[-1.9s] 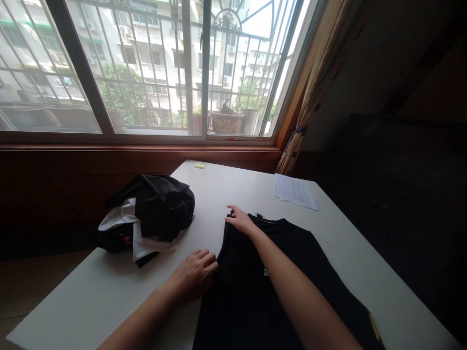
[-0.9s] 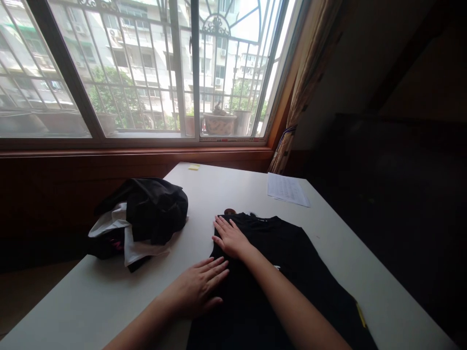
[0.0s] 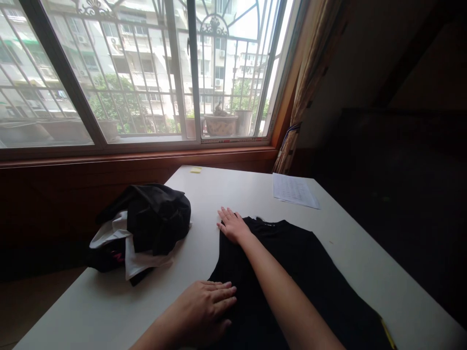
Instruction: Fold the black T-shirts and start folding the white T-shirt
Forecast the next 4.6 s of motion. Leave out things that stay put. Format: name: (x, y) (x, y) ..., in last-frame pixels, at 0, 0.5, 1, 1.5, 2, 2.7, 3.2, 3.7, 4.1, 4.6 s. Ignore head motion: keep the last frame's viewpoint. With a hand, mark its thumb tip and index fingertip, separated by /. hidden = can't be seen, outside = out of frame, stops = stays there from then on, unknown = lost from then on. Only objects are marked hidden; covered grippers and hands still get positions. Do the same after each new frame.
left hand: (229, 328)/(242, 304) (225, 316)/(238, 308) (226, 312)/(239, 310) (224, 307)/(238, 306) (223, 306)/(235, 307) (219, 282)/(230, 282) (215, 277)/(219, 277) (216, 274)/(219, 257) (215, 272)/(218, 256) (205, 267)/(209, 250)
right hand: (218, 224)/(217, 211) (225, 217)/(222, 206) (222, 253)/(218, 234) (218, 236)/(217, 221) (223, 226)/(222, 212) (332, 273)/(325, 253) (344, 288)/(335, 271) (350, 288)/(342, 275) (349, 289)/(340, 276) (343, 291)/(335, 277)

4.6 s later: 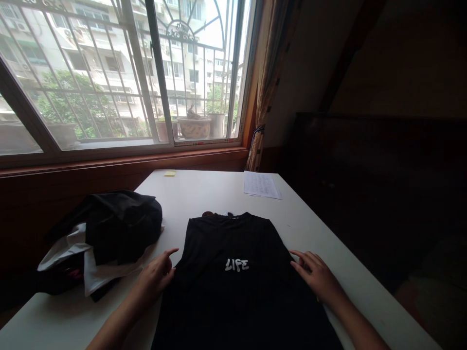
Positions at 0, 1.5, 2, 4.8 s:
black T-shirt with white and yellow print: (239, 292) (249, 287) (259, 282) (248, 288)
left hand: (175, 267)/(179, 250) (187, 293)/(188, 296) (194, 305)/(199, 309) unknown
right hand: (294, 263)/(289, 253) (286, 235)/(281, 231) (273, 222)/(270, 221) (304, 233)/(308, 238)

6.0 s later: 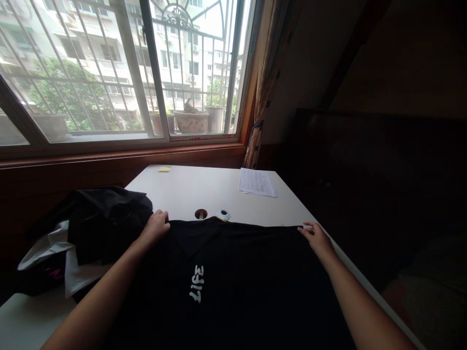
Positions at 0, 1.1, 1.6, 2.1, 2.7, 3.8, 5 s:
left hand: (167, 224)/(169, 223) (185, 221)/(187, 219) (220, 241)/(221, 224) (220, 240)/(219, 221) (219, 239)/(217, 221) (218, 239)/(214, 222) (182, 231)/(179, 218)
right hand: (301, 229)/(304, 226) (293, 226)/(294, 221) (231, 242)/(232, 225) (266, 232)/(268, 219) (277, 227)/(280, 218) (273, 239)/(275, 225) (279, 239)/(280, 227)

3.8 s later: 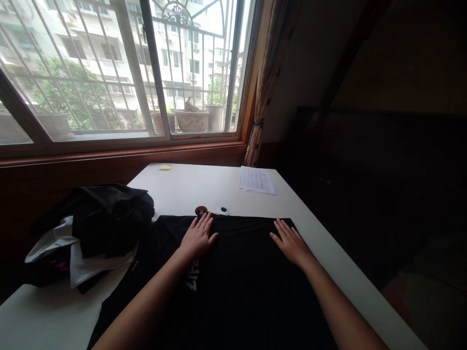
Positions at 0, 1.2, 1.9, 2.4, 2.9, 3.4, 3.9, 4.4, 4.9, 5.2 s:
left hand: (217, 234)/(214, 218) (182, 227)/(180, 214) (179, 227)/(176, 214) (179, 227)/(174, 214) (179, 227)/(174, 214) (179, 227)/(174, 215) (181, 237)/(182, 225) (186, 240)/(187, 225) (186, 239)/(187, 223) (178, 245)/(179, 228)
right hand: (272, 234)/(274, 222) (278, 235)/(279, 223) (203, 236)/(203, 223) (200, 232)/(201, 218) (233, 231)/(234, 218) (282, 238)/(282, 225) (293, 239)/(291, 228) (302, 236)/(295, 226) stops

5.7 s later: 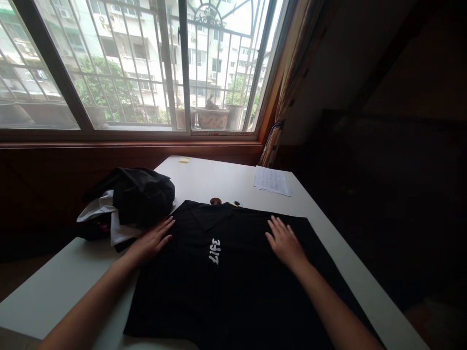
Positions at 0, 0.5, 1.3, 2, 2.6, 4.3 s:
left hand: (171, 237)/(175, 221) (163, 231)/(167, 219) (166, 236)/(172, 226) (167, 236)/(171, 224) (168, 239)/(174, 226) (168, 309)/(172, 307)
right hand: (269, 234)/(267, 221) (204, 260)/(205, 238) (213, 272)/(213, 245) (314, 273)/(317, 256) (243, 247)/(244, 228) unknown

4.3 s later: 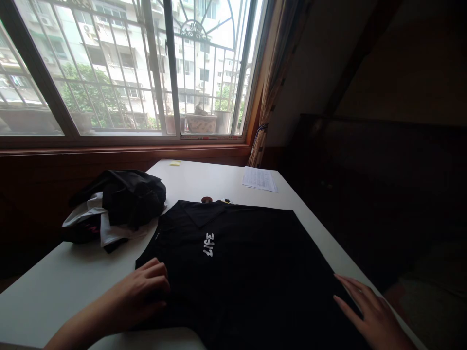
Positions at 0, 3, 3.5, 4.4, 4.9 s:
black T-shirt with white and yellow print: (238, 252) (247, 279) (249, 254) (242, 250) (240, 249)
left hand: (162, 299)/(166, 297) (127, 324)/(134, 326) (159, 234)/(152, 233) (176, 221)/(176, 216) (173, 220)/(174, 220)

